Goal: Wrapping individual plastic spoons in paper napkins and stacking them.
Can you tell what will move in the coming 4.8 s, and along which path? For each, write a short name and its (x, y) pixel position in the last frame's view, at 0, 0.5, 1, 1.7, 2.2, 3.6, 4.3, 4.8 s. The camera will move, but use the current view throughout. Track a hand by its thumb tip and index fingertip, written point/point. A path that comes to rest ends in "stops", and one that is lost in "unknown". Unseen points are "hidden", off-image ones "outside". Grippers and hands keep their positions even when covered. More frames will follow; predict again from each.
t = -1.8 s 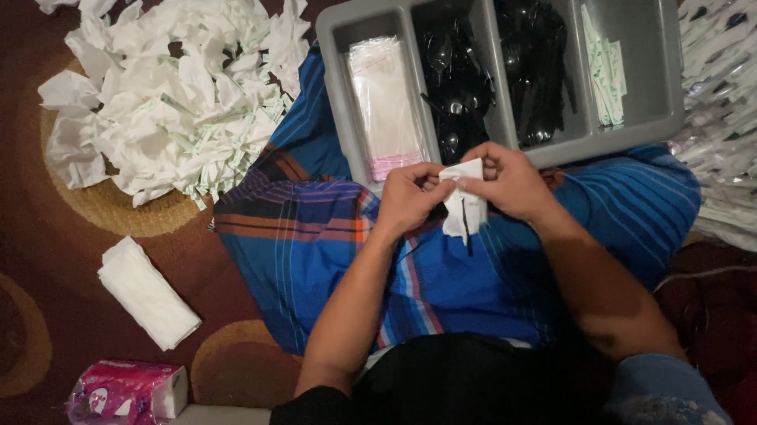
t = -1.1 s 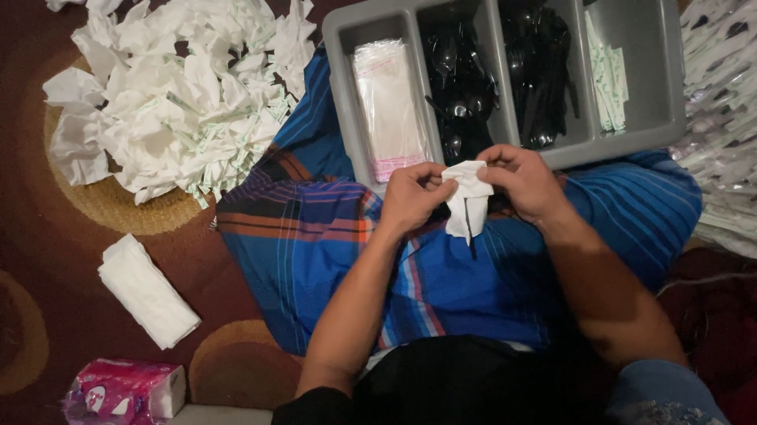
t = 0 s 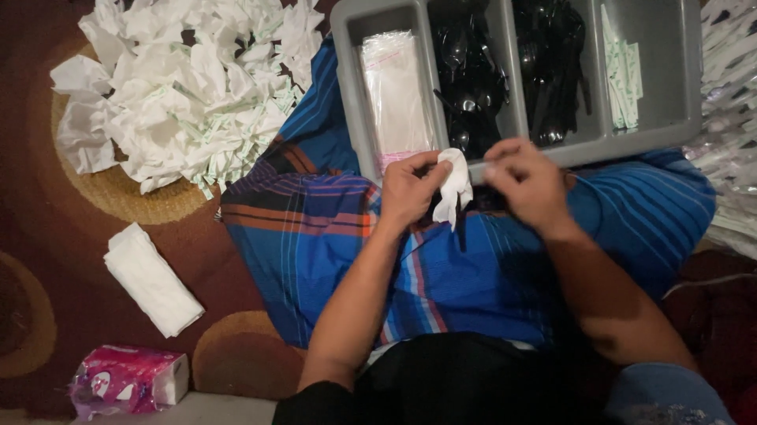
white napkin-wrapped black plastic spoon: (453, 187) (468, 195) (492, 156) (499, 139) (502, 139) (500, 152) (493, 127) (499, 126)
left hand: (449, 168)/(446, 159) (467, 175)/(465, 163) (468, 182)/(469, 169) (482, 168)/(476, 165) (481, 166)/(475, 164) (477, 183)/(482, 172) (465, 166)/(465, 158) (473, 175)/(473, 167)
right hand: (485, 176)/(490, 181) (468, 186)/(478, 179) (496, 141)/(509, 146) (504, 129)/(508, 133) (511, 127)/(510, 130) (506, 132)/(508, 139) (490, 148)/(493, 148) (479, 157)/(486, 166)

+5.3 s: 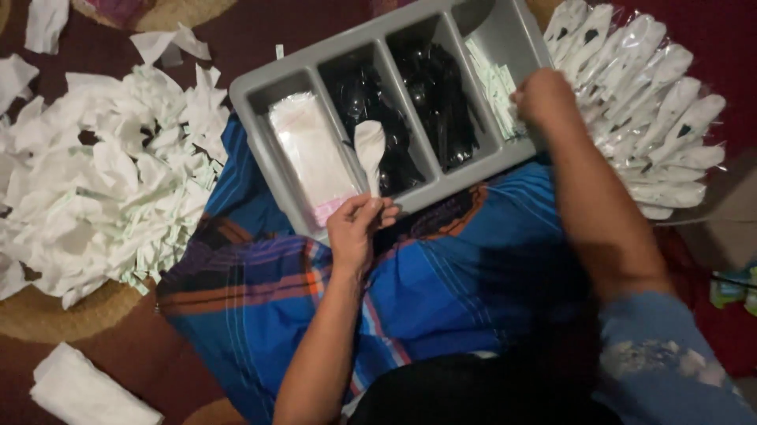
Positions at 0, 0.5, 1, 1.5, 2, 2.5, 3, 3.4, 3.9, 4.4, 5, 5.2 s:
white napkin-wrapped black plastic spoon: (370, 156) (364, 155) (358, 146) (380, 154) (381, 155) (389, 156) (398, 156) (404, 145) (399, 152) (393, 168) (424, 134) (425, 133)
green-and-white toothpick packet: hidden hidden (460, 129) (385, 189) (386, 192) (389, 191) (395, 188) (397, 184) (393, 188) (392, 203) (408, 173) (408, 173)
clear plastic sleeve: hidden hidden hidden hidden hidden hidden hidden (312, 158) (315, 159) (304, 155) (356, 161) (356, 166)
left hand: (373, 203)/(375, 198) (373, 201)/(371, 196) (369, 194)/(366, 186) (384, 196)/(380, 185) (382, 202)/(382, 189) (391, 204)/(386, 189) (396, 207)/(391, 195) (303, 141)/(300, 130) (290, 135)/(295, 124) (276, 139)/(264, 115) (318, 174)/(298, 162) (319, 173)/(280, 159)
right hand: (515, 98)/(517, 99) (516, 98)/(523, 99) (466, 135)/(469, 129) (391, 194)/(390, 187) (389, 195)/(390, 189) (389, 193)/(396, 184) (385, 187)/(396, 186) (387, 176)/(397, 176) (396, 183)/(390, 173) (395, 201)/(385, 192) (416, 162)/(408, 155) (415, 161)/(409, 152)

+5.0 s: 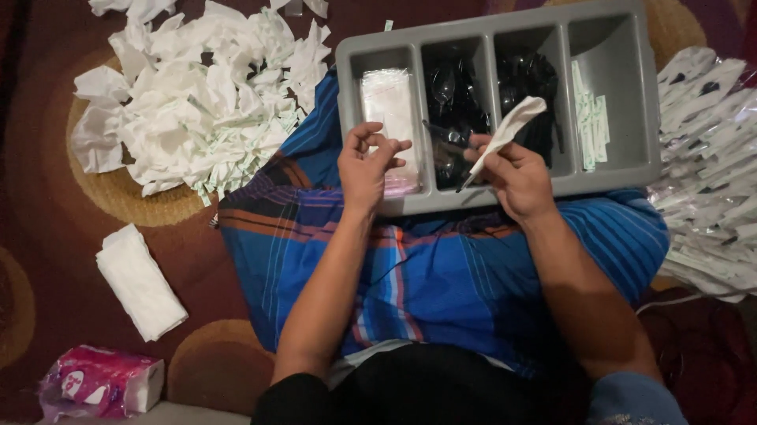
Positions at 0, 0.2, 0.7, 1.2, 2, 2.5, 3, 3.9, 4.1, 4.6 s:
white napkin-wrapped black plastic spoon: (506, 132) (507, 133) (498, 137) (469, 166) (451, 195) (451, 193) (449, 195) (458, 191) (461, 192) (454, 194)
green-and-white toothpick packet: (478, 166) (477, 168) (471, 171) (467, 208) (466, 230) (466, 228) (466, 229) (474, 227) (479, 229) (472, 229)
clear plastic sleeve: (432, 141) (431, 145) (442, 146) (412, 149) (418, 151) (424, 154) (420, 154) stops
left hand: (394, 142)/(379, 126) (395, 141)/(364, 118) (449, 171)/(447, 162) (412, 150)/(405, 145) (425, 158)/(414, 152) (427, 161)/(415, 151) (430, 164)/(417, 154) (416, 155)/(405, 151) (414, 156)/(402, 150) (426, 160)/(414, 159)
right hand: (489, 158)/(483, 150) (488, 158)/(484, 148) (479, 163)/(475, 155) (459, 195)/(468, 190) (457, 223)/(456, 217) (458, 220)/(456, 213) (456, 223)/(454, 215) (468, 221)/(468, 214) (471, 223)/(472, 216) (464, 221)/(463, 215)

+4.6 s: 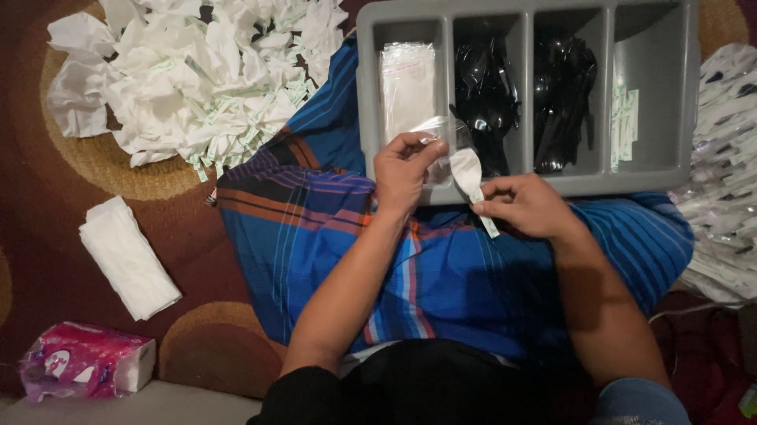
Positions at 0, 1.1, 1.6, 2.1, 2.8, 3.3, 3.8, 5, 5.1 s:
white napkin-wrapped black plastic spoon: (470, 182) (474, 174) (478, 168) (475, 159) (468, 152) (442, 130) (446, 122) (434, 117) (434, 117)
green-and-white toothpick packet: (486, 220) (488, 208) (492, 205) (485, 199) (483, 197) (470, 161) (471, 154) (455, 148) (455, 148)
clear plastic sleeve: (435, 142) (447, 142) (459, 135) (464, 124) (455, 124) (420, 115) (434, 117) (437, 124) (437, 124)
left hand: (443, 145)/(430, 142) (474, 169)/(461, 148) (469, 172)/(463, 145) (475, 178)/(467, 162) (471, 172)/(459, 167) (450, 145)/(433, 146) (479, 175)/(465, 153) (459, 158)/(449, 149) (461, 160)/(448, 152)
right hand: (479, 211)/(478, 204) (480, 203)/(482, 193) (483, 198)/(494, 152) (481, 191)/(487, 167) (475, 185)/(492, 148) (482, 183)/(481, 184) (479, 174)/(480, 175) (479, 179)/(487, 162) (476, 179)/(484, 166)

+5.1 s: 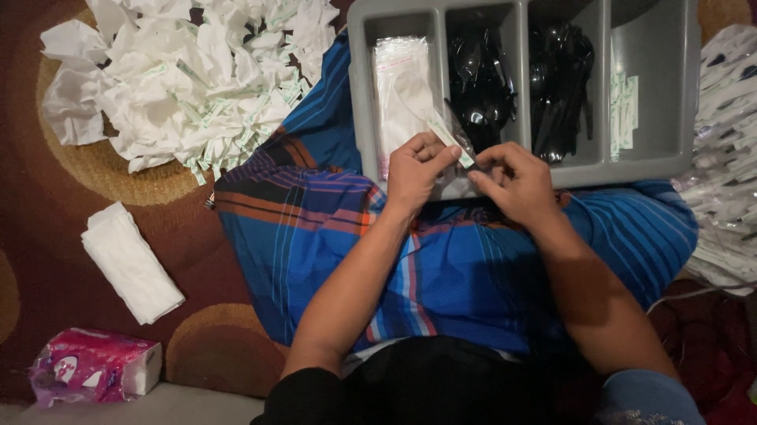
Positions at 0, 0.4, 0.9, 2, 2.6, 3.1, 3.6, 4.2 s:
white napkin-wrapped black plastic spoon: (426, 111) (430, 112) (473, 117) outside outside outside outside hidden
green-and-white toothpick packet: (450, 142) (455, 142) (474, 162) hidden hidden hidden hidden hidden
clear plastic sleeve: (429, 118) (435, 119) (472, 136) outside outside outside outside hidden
left hand: (456, 153)/(443, 146) (462, 154)/(450, 148) (475, 179)/(470, 161) (489, 203)/(487, 201) (484, 199)/(483, 197) (483, 197)/(478, 194) (474, 189)/(472, 181) (467, 180)/(468, 175)
right hand: (472, 172)/(479, 159) (473, 171)/(478, 165) (482, 172)/(476, 150) outside outside (697, 136)/(717, 106) (518, 110)/(525, 97) (528, 98)/(533, 91)

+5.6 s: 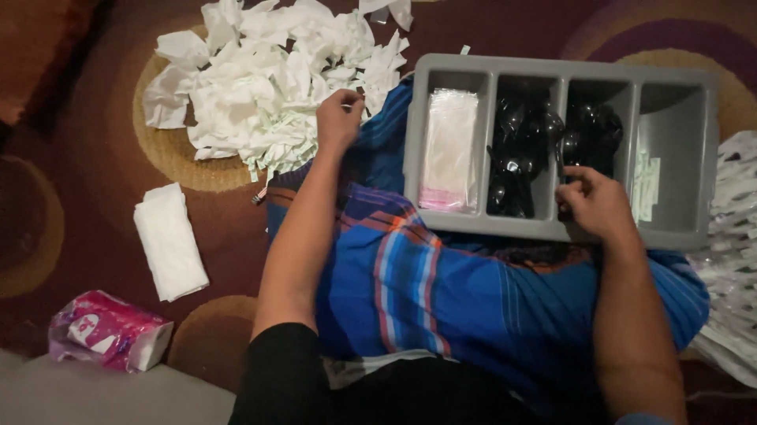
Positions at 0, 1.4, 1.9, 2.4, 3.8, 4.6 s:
black plastic fork: (559, 168) (598, 158) (576, 173) (577, 172) (588, 179) (599, 178)
white paper napkin: hidden (354, 110) (334, 109) (445, 121) (532, 180) (523, 173)
left hand: (359, 105)/(360, 102) (347, 93)/(342, 90) (323, 97)/(318, 96) (432, 108)/(432, 104) (518, 156)/(517, 149) (480, 136)/(483, 136)
right hand: (566, 193)/(566, 174) (558, 189)/(563, 181) (548, 202)/(552, 192) (537, 191)/(539, 175) (560, 195)/(561, 182) (565, 179)/(586, 183)

